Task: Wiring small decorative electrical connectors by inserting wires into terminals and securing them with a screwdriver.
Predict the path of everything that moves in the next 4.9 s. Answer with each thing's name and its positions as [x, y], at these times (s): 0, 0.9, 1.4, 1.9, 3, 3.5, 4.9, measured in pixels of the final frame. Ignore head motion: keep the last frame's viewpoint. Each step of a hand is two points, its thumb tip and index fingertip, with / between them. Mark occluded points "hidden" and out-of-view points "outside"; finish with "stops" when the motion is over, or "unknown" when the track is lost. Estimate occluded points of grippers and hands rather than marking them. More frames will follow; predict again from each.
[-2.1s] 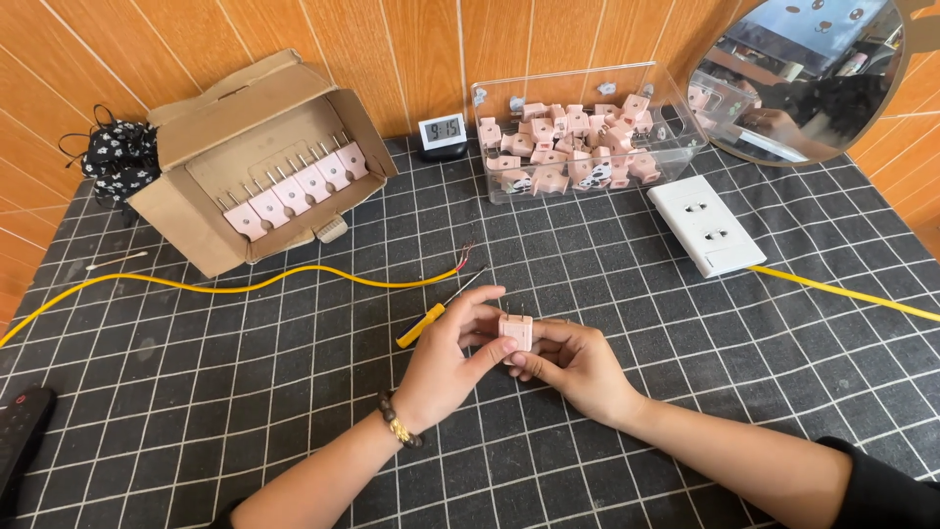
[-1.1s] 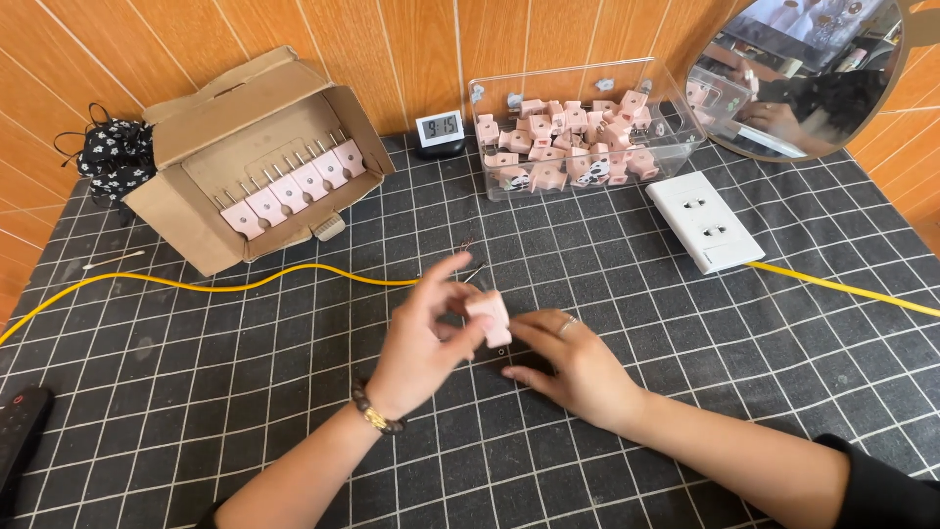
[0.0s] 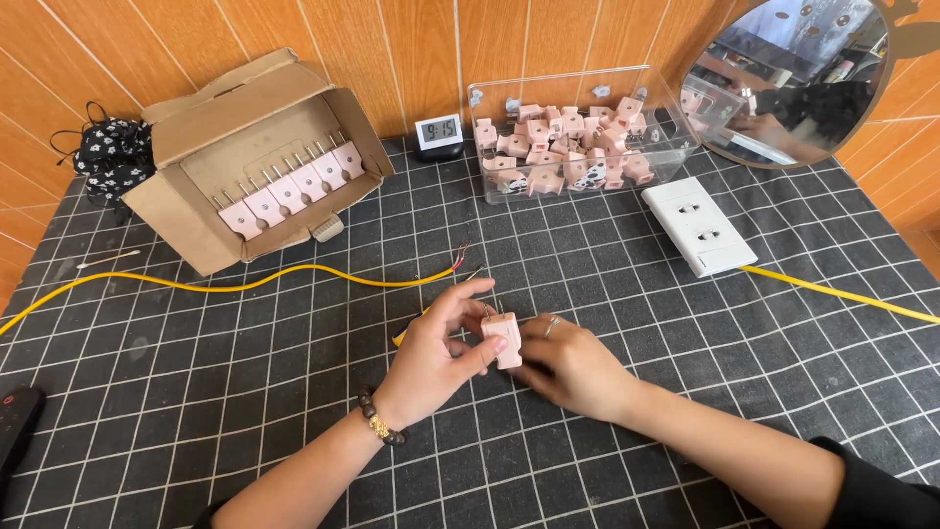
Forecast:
pink two-pin plug: [502, 339] [511, 348] [508, 342] [518, 342] [564, 275] [556, 282] [544, 291]
yellow-handled screwdriver: [417, 322] [417, 322] [417, 322] [417, 322] [456, 283] [469, 320] [469, 323]
left hand: [501, 348]/[490, 284] [508, 355]/[502, 290] [504, 349]/[493, 281] [495, 346]/[499, 290] [452, 305]/[446, 285] [466, 344]/[471, 318] [469, 342]/[487, 332]
right hand: [511, 366]/[520, 363] [517, 336]/[511, 343] [526, 329]/[503, 335] [518, 362]/[511, 339] [552, 289]/[556, 275] [551, 300]/[552, 286] [540, 309]/[550, 299]

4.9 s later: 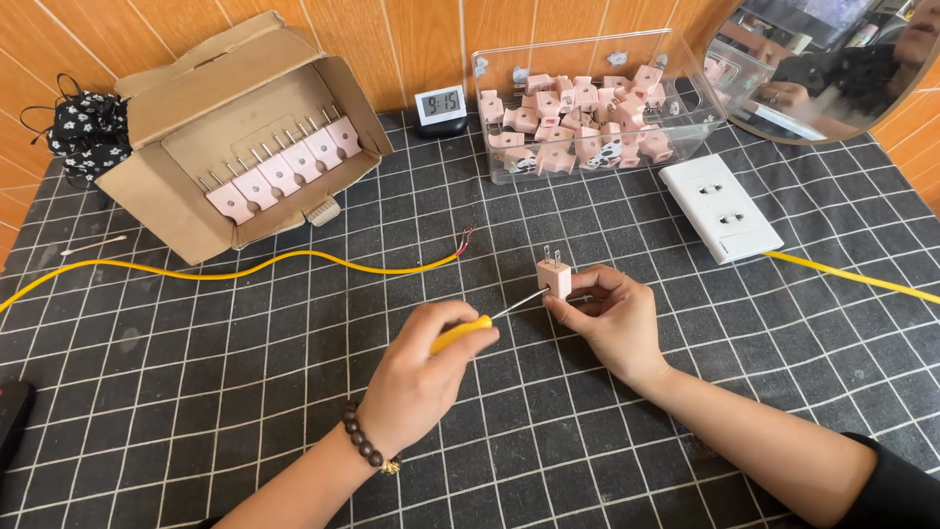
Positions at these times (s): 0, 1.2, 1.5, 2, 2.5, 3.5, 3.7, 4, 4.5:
pink two-pin plug: [554, 281] [548, 283] [547, 283] [551, 280] [548, 284] [566, 270] stops
yellow-handled screwdriver: [476, 326] [470, 320] [470, 321] [470, 320] [475, 321] [472, 318] [463, 315] stops
left hand: [474, 338]/[494, 329] [468, 331]/[480, 316] [463, 331]/[484, 327] [465, 330]/[472, 312] [465, 333]/[483, 322] [463, 331]/[473, 312] [453, 327]/[460, 306] [460, 329]/[461, 308] [459, 319]/[460, 299]
right hand: [549, 301]/[560, 289] [541, 303]/[557, 285] [540, 305]/[554, 286] [540, 304]/[554, 285] [544, 305]/[557, 289] [551, 288]/[558, 266] [554, 287]/[560, 268] stops

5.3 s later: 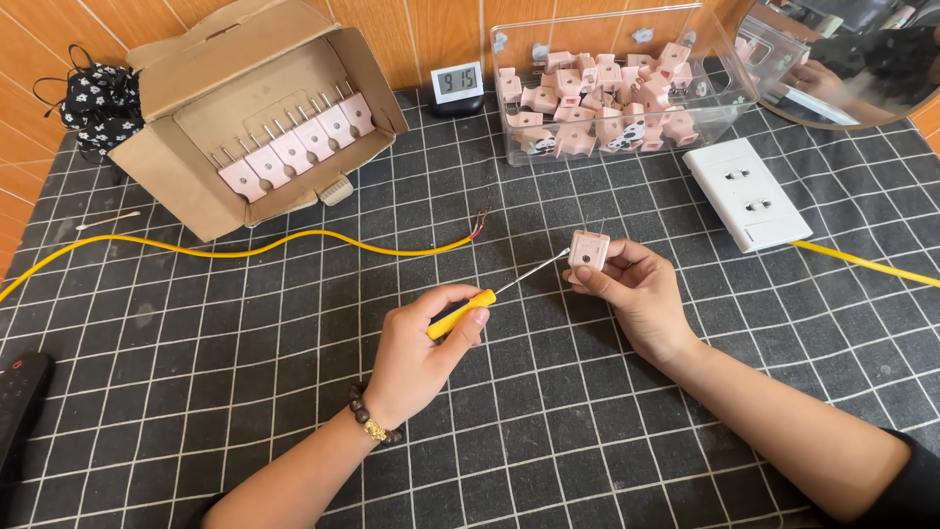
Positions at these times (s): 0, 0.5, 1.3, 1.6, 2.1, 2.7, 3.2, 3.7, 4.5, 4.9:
pink two-pin plug: [589, 251] [586, 254] [583, 257] [580, 259] [577, 266] [580, 272] [586, 271] [571, 284] [539, 364] [534, 345]
yellow-handled screwdriver: [480, 301] [489, 314] [494, 320] [495, 321] [493, 322] [497, 324] [500, 339] [492, 329] [489, 317] [489, 317]
left hand: [484, 315]/[482, 296] [493, 325]/[492, 307] [496, 334]/[497, 309] [495, 335]/[499, 310] [494, 335]/[500, 315] [499, 344]/[499, 317] [497, 327]/[529, 354] [489, 340]/[489, 316] [515, 362]/[525, 336] [511, 353]/[519, 316]
right hand: [572, 269]/[581, 256] [572, 273]/[581, 260] [570, 276]/[577, 263] [567, 280]/[577, 266] [572, 292]/[585, 275] [572, 290]/[591, 282] [572, 290]/[597, 274] [563, 304]/[578, 286] [532, 361]/[526, 341] [545, 333]/[546, 296]

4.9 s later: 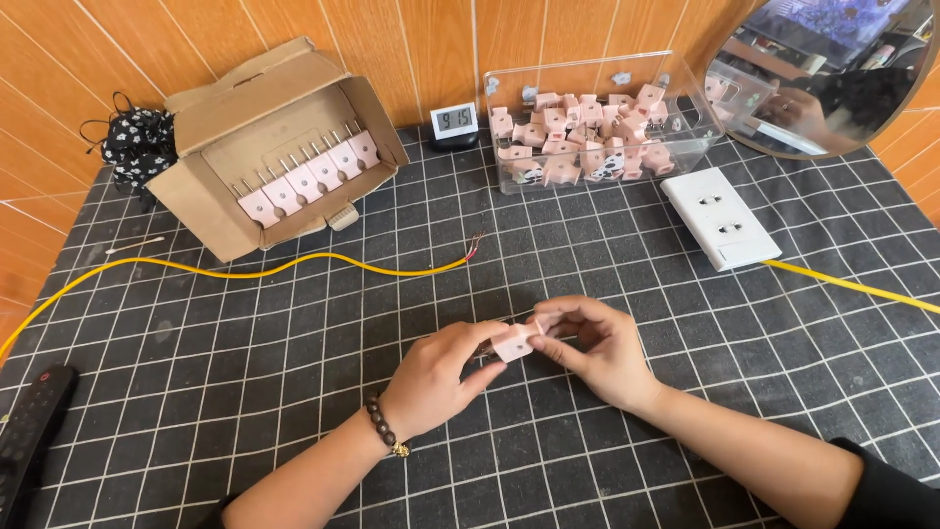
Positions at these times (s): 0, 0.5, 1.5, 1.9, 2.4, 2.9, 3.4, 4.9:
pink two-pin plug: [514, 342] [509, 335] [507, 343] [389, 206] [342, 120] [338, 106] stops
left hand: [501, 360]/[507, 325] [486, 344]/[491, 318] [502, 357]/[502, 316] [387, 210]/[381, 183] [348, 127]/[339, 134] [329, 122]/[324, 111] [482, 346]/[479, 298] [494, 368]/[489, 333]
right hand: [532, 341]/[533, 307] [529, 363]/[522, 328] [523, 371]/[529, 343] [522, 378]/[521, 352] [528, 371]/[523, 362] [526, 369]/[520, 363] [520, 371]/[515, 365] [516, 88]/[523, 92]

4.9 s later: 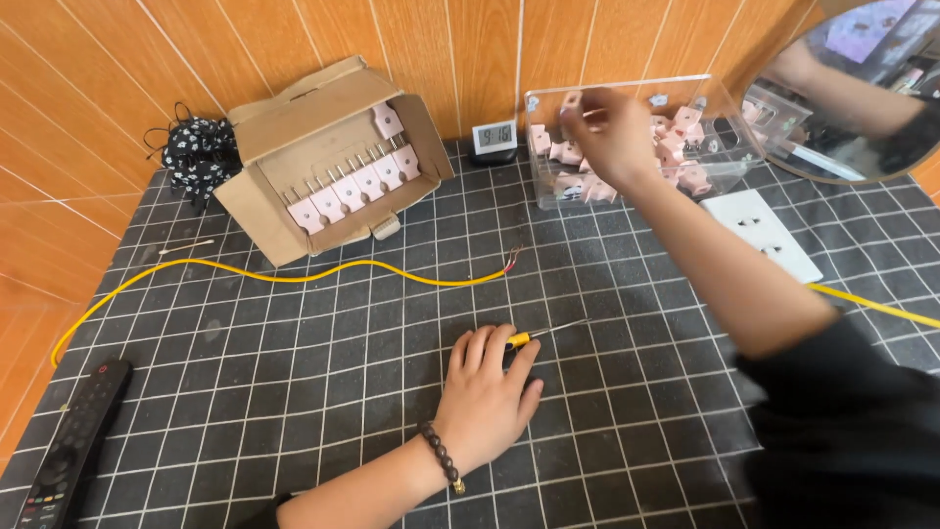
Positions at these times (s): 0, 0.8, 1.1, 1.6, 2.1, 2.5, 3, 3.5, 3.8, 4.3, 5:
pink two-pin plug: [573, 107] [615, 320] [631, 317] [603, 309] [599, 309] [600, 313] [597, 321] [600, 321] [604, 317] stops
left hand: [539, 380]/[535, 345] [518, 353]/[526, 331] [526, 363]/[534, 339] [515, 346]/[530, 331] [518, 355]/[530, 332] [512, 346]/[531, 349] [484, 317]/[506, 329] [511, 352]/[528, 337] [503, 334]/[519, 340] [521, 360]/[521, 334] [496, 351]/[529, 339]
right hand: [566, 111]/[571, 115] [631, 311]/[594, 314] [631, 307]/[620, 323] [620, 315]/[581, 294] [614, 321]/[584, 297] [608, 331]/[586, 302] [597, 338]/[590, 300] [606, 336]/[595, 304] [607, 338]/[595, 298] [624, 314]/[586, 300] [624, 315]/[591, 311]

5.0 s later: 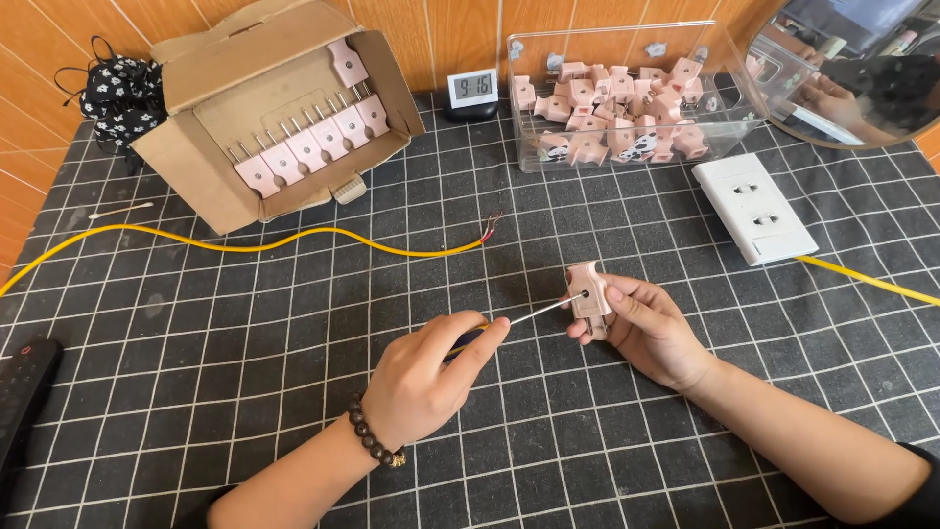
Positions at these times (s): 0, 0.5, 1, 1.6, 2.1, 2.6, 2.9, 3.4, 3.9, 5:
yellow-handled screwdriver: [486, 331] [505, 333] [494, 314] [488, 323] [484, 314] [480, 312] [486, 315] [484, 315] [484, 322] [488, 315]
left hand: [465, 334]/[502, 321] [494, 350]/[511, 320] [484, 327]/[506, 314] [465, 309]/[490, 314] [491, 322]/[494, 295] [477, 318]/[489, 299] [484, 323]/[495, 288] [479, 311]/[490, 300] [472, 305]/[492, 319] [480, 320]/[498, 312]
right hand: [609, 293]/[572, 287] [604, 299]/[574, 283] [593, 299]/[585, 264] [590, 305]/[579, 270] [587, 309]/[578, 275] [580, 312]/[570, 282] [585, 304]/[574, 278] [584, 311]/[574, 280] [586, 315]/[572, 282] [593, 306]/[574, 283]

